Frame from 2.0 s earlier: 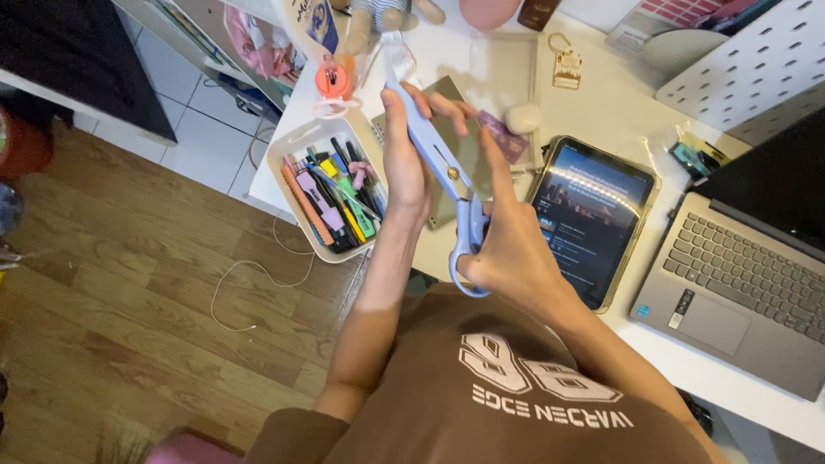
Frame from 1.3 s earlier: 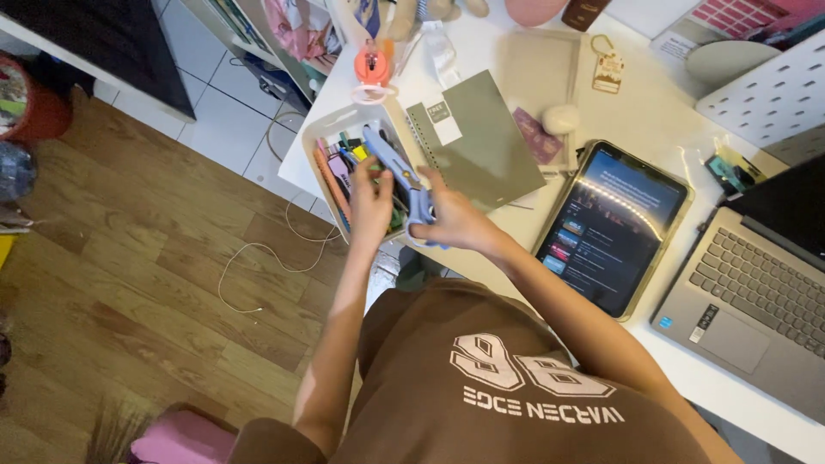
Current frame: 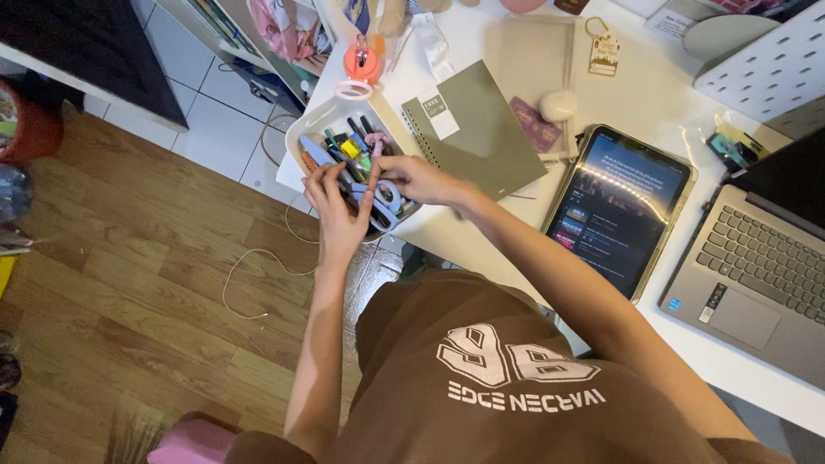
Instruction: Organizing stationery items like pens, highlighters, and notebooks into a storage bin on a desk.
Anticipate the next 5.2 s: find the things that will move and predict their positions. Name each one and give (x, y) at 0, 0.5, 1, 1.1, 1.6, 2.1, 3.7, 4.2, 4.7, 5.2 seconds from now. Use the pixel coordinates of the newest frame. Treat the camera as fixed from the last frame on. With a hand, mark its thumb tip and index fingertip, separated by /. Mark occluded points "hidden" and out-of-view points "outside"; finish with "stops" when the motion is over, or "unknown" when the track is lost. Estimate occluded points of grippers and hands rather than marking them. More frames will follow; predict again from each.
light blue scissors: (351, 180) (363, 165) (348, 152) (343, 151) (335, 155) (358, 174) stops
gray laptop: (758, 255) (758, 255) (758, 255) (758, 255) (758, 255) (758, 255) outside outside (821, 269) (795, 258)
left hand: (373, 193)/(343, 166) (359, 184)/(354, 161) (363, 183)/(357, 162) (369, 187)/(352, 162) (385, 181)/(359, 149) (623, 206)/(649, 162) outside outside (757, 295)/(750, 290) (717, 290)/(703, 286)
right hand: (385, 191)/(372, 185) (394, 199)/(383, 192) (393, 205)/(373, 187) (387, 204)/(375, 188) (405, 211)/(386, 192) (647, 200)/(672, 176) unknown

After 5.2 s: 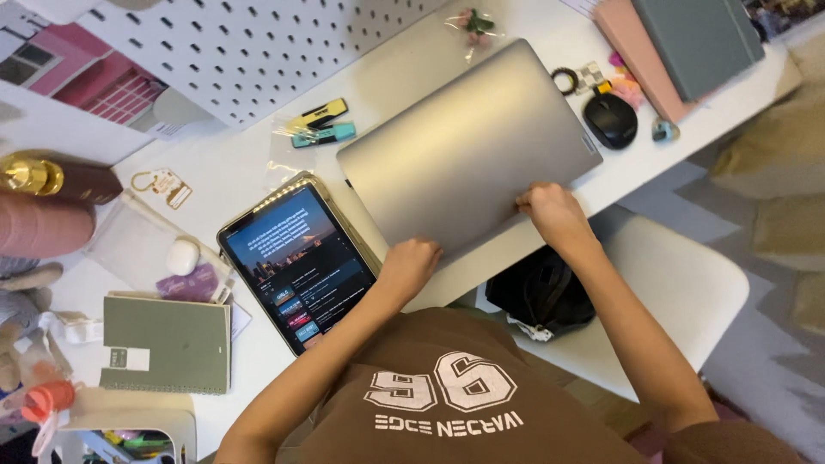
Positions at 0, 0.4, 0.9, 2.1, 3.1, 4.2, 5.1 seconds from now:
gray laptop: (469, 152) (459, 149) (491, 172) stops
teal highlighter: (324, 135) (324, 135) (324, 135) (306, 133) (287, 183) (245, 396) outside
yellow highlighter: (317, 115) (317, 115) (317, 115) (321, 115) (312, 113) (234, 389) (169, 443)
left hand: (439, 251)/(434, 254) (432, 248)/(427, 251) (354, 162)/(357, 159) (304, 154)/(278, 133) (254, 191)/(274, 163) (224, 419)/(226, 398) outside
right hand: (520, 206)/(519, 203) (508, 197)/(509, 197) (373, 125)/(370, 110) (294, 138)/(281, 116) (327, 139)/(330, 124) (233, 420)/(231, 399) outside/(172, 443)

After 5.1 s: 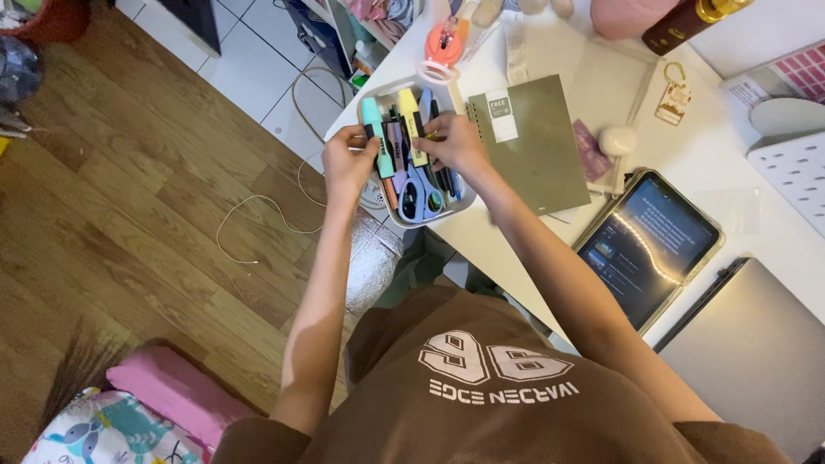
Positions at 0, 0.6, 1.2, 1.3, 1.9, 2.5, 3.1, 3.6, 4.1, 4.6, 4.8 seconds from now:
teal highlighter: (378, 137) (390, 135) (389, 123) (395, 126) (377, 136) (384, 151) (400, 142) (420, 145) (420, 145) hidden hidden
yellow highlighter: (412, 126) (437, 84) (434, 102) (435, 119) (400, 141) (397, 140) (412, 139) (435, 131) (435, 131) hidden hidden
left hand: (375, 138)/(364, 129) (391, 141)/(383, 132) (384, 131)/(383, 120) (384, 131)/(382, 121) (387, 118)/(374, 107) (395, 154)/(369, 107) (410, 152)/(395, 128) (495, 159)/(509, 121) (605, 169)/(608, 158) (756, 244)/(753, 237) outside
right hand: (415, 141)/(426, 133) (448, 76)/(453, 67) (449, 79)/(457, 65) (437, 87)/(446, 70) (395, 112)/(395, 110) (394, 126)/(395, 96) (424, 133)/(420, 115) (508, 153)/(505, 111) (732, 241)/(723, 220) outside outside

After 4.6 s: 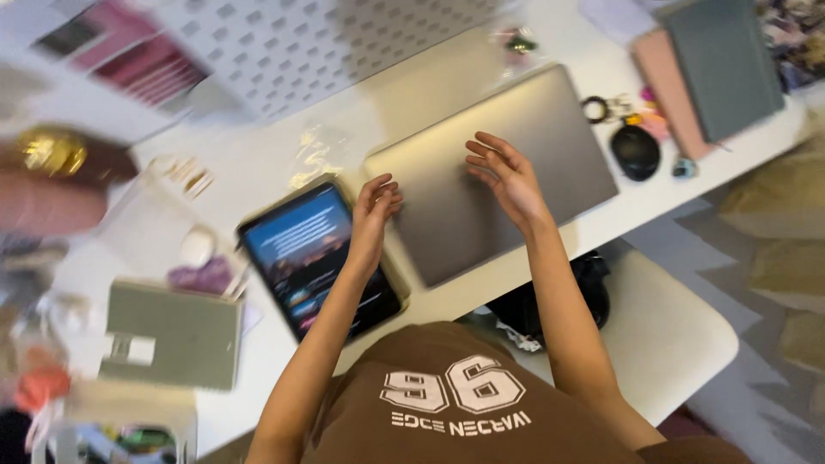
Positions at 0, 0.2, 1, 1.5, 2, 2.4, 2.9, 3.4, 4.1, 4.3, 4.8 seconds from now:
yellow sticky note pad: (620, 106) (620, 106) (620, 106) (620, 106) (622, 94) (632, 86) (580, 66) (556, 69) (611, 78) (605, 80) (600, 85)
black coil hair tie: (594, 108) (594, 108) (594, 108) (603, 100) (612, 92) (620, 86) (616, 86) (624, 83) (635, 79) stops
small orange and black sharpener: (633, 120) (633, 120) (641, 106) (646, 98) (630, 88) (618, 80) (602, 69) (619, 71) hidden hidden hidden
orange and pink flower-shaped items: (655, 124) (655, 124) (667, 116) (674, 111) (664, 115) (656, 117) (646, 120) stops
left hand: (388, 190)/(390, 175) (492, 127)/(494, 115) (625, 125)/(657, 105) (650, 107)/(656, 85) (609, 89)/(618, 67) (630, 74)/(632, 62) (593, 58)/(586, 46) (564, 78)/(575, 61) (636, 71)/(624, 54) (630, 76)/(619, 56) (624, 79)/(614, 86)
right hand: (487, 151)/(476, 135) (596, 125)/(587, 110) (652, 129)/(676, 104) (674, 121)/(688, 108) (632, 102)/(644, 84) (660, 74)/(659, 70) (624, 84)/(624, 76) (609, 78)/(617, 61) (649, 91)/(677, 68) (706, 121)/(718, 120) (715, 108)/(705, 128)

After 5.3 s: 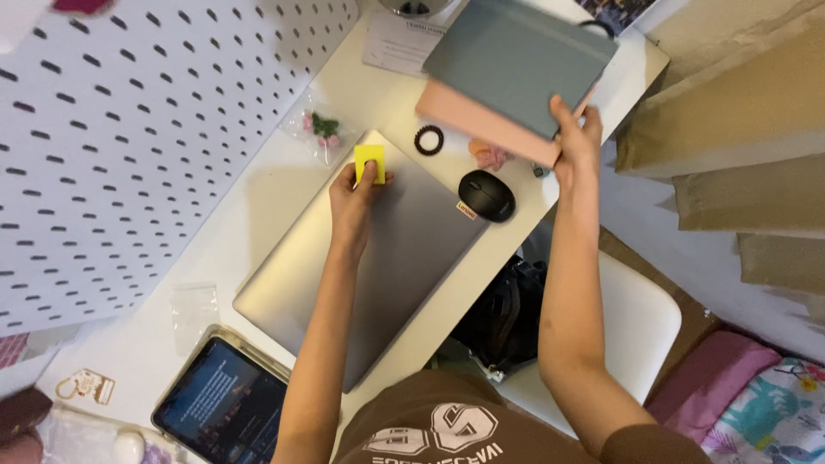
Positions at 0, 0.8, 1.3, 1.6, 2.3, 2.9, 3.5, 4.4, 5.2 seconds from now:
yellow sticky note pad: (370, 164) (351, 166) (390, 116) (419, 83) (418, 73) (450, 40) (409, 28) (434, 49) (394, 82)
stacked gray and pink notebooks: (516, 77) (409, 73) (401, 64) (402, 44) stops
pair of lilac and white pens: hidden outside outside outside outside (475, 36) (416, 32) (437, 50) (396, 90)
black pen: hidden outside outside outside outside outside outside (518, 29) (416, 95)
left hand: (372, 163)/(379, 163) (351, 163)/(360, 164) (390, 111)/(400, 117) (419, 76)/(429, 85) (424, 58)/(440, 62) (449, 25)/(475, 30) (409, 10)/(430, 13) (439, 38)/(459, 36) (398, 68)/(419, 66)
right hand: (551, 99)/(582, 105) (463, 55)/(471, 58) (461, 60)/(474, 59) outside outside (485, 69)/(478, 68) outside outside (487, 57)/(488, 51)

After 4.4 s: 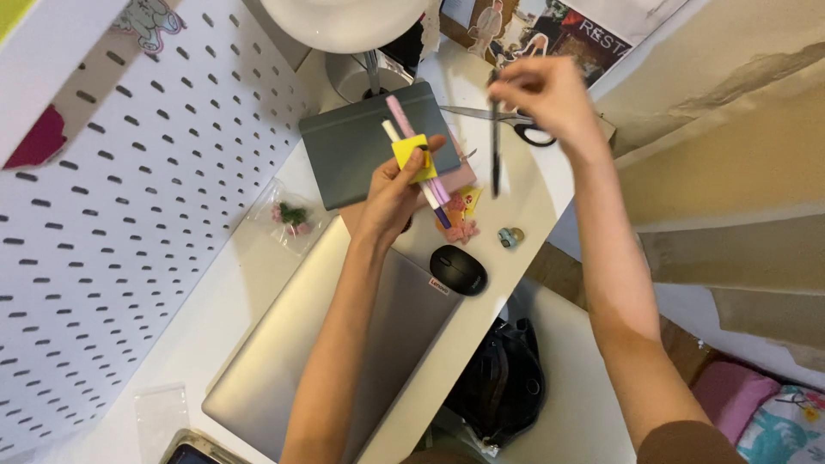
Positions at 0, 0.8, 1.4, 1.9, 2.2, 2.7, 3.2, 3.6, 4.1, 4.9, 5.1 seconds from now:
yellow sticky note pad: (414, 159) (377, 195) (337, 231) (298, 312) (226, 448) outside outside outside outside outside outside
pair of lilac and white pens: (418, 161) (379, 205) (343, 242) (302, 322) (231, 459) outside outside outside outside outside outside
black pen: (495, 133) (399, 204) (364, 237) (325, 311) (257, 438) outside outside outside outside outside outside
black-handled scissors: (507, 119) (507, 119) (525, 114) (532, 121) (361, 289) outside outside outside outside outside outside
left hand: (418, 152)/(438, 144) (379, 187)/(401, 176) (335, 220)/(359, 208) (289, 308)/(316, 284) (215, 448)/(244, 412) outside outside outside outside outside outside
right hand: (496, 85)/(497, 74) (466, 154)/(467, 146) (531, 150)/(547, 115) (526, 170)/(543, 163) (386, 338)/(395, 295) outside outside outside outside outside outside

